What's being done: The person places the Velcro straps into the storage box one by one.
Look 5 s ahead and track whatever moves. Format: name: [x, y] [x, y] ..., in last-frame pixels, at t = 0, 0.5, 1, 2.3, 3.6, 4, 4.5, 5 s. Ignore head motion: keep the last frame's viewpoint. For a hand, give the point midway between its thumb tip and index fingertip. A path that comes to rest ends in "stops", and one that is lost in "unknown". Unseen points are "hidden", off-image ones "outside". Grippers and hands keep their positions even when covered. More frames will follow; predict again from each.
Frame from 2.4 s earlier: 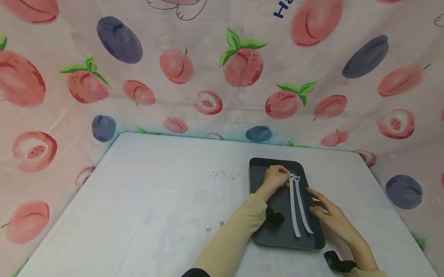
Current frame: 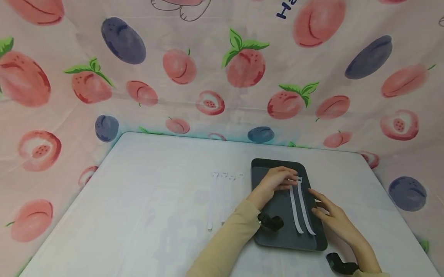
left hand: [296, 174] [299, 176] [291, 180] [240, 168] [208, 164] [209, 168] [212, 168] [215, 170]

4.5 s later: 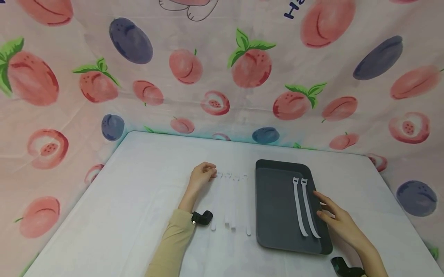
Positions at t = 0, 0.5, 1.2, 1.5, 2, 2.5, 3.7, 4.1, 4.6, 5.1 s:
white Velcro strap: [215, 202] [216, 201] [215, 201] [215, 201] [215, 199] [216, 198] [218, 196] [225, 196] [230, 197] [226, 202]
left hand: [217, 169] [219, 170] [219, 170] [218, 170] [218, 169] [219, 166] [221, 161] [227, 161] [235, 163] [233, 162]

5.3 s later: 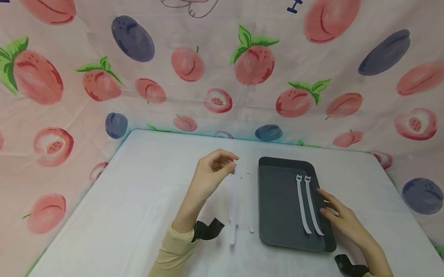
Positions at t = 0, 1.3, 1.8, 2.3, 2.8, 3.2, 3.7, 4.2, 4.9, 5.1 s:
white Velcro strap: [234, 202] [294, 214] [300, 208] [302, 203] [298, 199] [294, 202] stops
left hand: [238, 162] [298, 173] [305, 168] [304, 164] [299, 165] [295, 168] [292, 173] [289, 174] [288, 169] [289, 168]

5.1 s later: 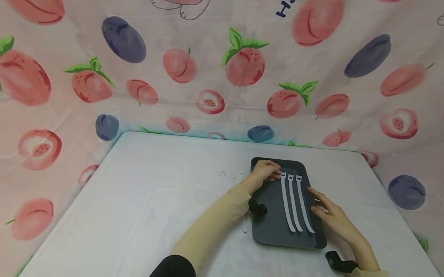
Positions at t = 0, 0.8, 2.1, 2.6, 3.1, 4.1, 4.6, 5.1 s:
white Velcro strap: [223, 186] [223, 186] [223, 186] [223, 186] [223, 186] [223, 186] [220, 195] [219, 196]
left hand: [280, 167] [281, 172] [242, 167] [224, 160] [217, 162] [221, 168] stops

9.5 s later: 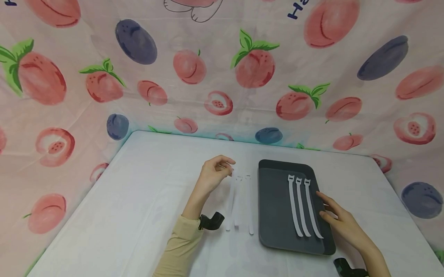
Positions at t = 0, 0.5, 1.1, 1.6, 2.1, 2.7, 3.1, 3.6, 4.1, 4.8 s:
white Velcro strap: [231, 198] [232, 198] [231, 199] [230, 197] [233, 200] [248, 215] [264, 225] [281, 220] [284, 208] [286, 201]
left hand: [234, 166] [235, 167] [234, 163] [234, 161] [238, 162] [255, 172] [272, 181] [283, 175] [285, 168] [285, 166]

